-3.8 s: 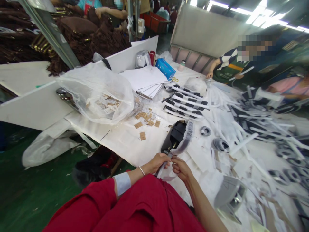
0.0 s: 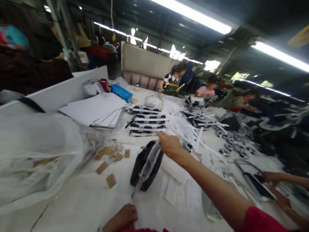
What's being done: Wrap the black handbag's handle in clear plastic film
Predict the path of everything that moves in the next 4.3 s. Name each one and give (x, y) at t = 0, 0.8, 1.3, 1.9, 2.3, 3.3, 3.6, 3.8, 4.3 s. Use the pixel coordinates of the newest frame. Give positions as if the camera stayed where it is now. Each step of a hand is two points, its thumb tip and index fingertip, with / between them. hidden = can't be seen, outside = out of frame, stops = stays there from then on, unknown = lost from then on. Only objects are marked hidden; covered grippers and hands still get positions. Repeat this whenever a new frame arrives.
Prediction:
small clear plastic film sleeve: hidden hidden (156, 182) (153, 183) (145, 212) (131, 210) (135, 210) (133, 215) (131, 217)
left hand: (139, 219)/(136, 222) (138, 221)/(136, 222) (147, 191)/(147, 195) (152, 190)/(150, 191) (146, 212)/(143, 210) (133, 199)/(128, 203) (132, 203)/(129, 208) (130, 209)/(128, 214) (128, 211)/(127, 215)
right hand: (163, 141)/(158, 136) (156, 146)/(160, 148) (172, 148)/(172, 149) (159, 176)/(157, 174) (145, 200)/(146, 200) (148, 195)/(147, 195) (146, 192)/(146, 190) (145, 190)/(145, 189) (143, 189)/(144, 187)

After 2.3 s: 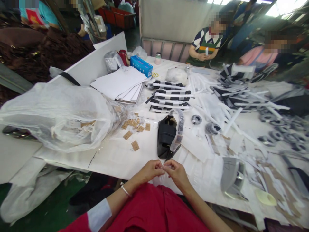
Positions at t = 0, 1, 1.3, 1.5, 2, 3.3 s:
small clear plastic film sleeve: (163, 174) (151, 170) (154, 170) (153, 173) (151, 174) (155, 168)
left hand: (164, 174)/(161, 172) (152, 162)/(149, 164) (152, 165)/(150, 167) (151, 169)/(149, 171) (148, 169)/(148, 172) (156, 165)/(154, 167)
right hand: (164, 166)/(164, 166) (166, 163)/(165, 163) (164, 160)/(164, 159) (164, 159)/(164, 158) (162, 157)/(163, 156) (160, 159)/(159, 160)

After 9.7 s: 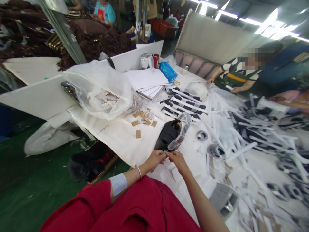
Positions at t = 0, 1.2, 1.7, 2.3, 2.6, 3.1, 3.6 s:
small clear plastic film sleeve: (163, 159) (160, 171) (165, 172) (161, 167) (161, 162) (161, 167) (158, 167)
left hand: (168, 155)/(165, 158) (169, 157)/(165, 163) (165, 150)/(166, 157) (160, 155)/(163, 157) (157, 155)/(165, 154) (163, 155)/(161, 157) (166, 155)/(164, 160)

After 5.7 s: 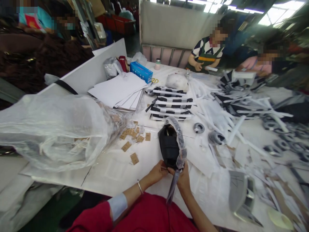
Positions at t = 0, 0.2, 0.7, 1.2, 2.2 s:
black handbag: (170, 146) (172, 147) (170, 148) (171, 152) (164, 160)
small clear plastic film sleeve: (173, 187) (179, 182) (173, 182) (168, 176) (144, 167)
left hand: (170, 172)/(167, 167) (167, 172)/(167, 169) (166, 156)/(165, 145) (164, 159)/(167, 145) unknown
right hand: (171, 168)/(180, 157) (178, 165)/(181, 163) (172, 168)/(175, 163) (185, 156)/(182, 150) (178, 161)/(174, 156)

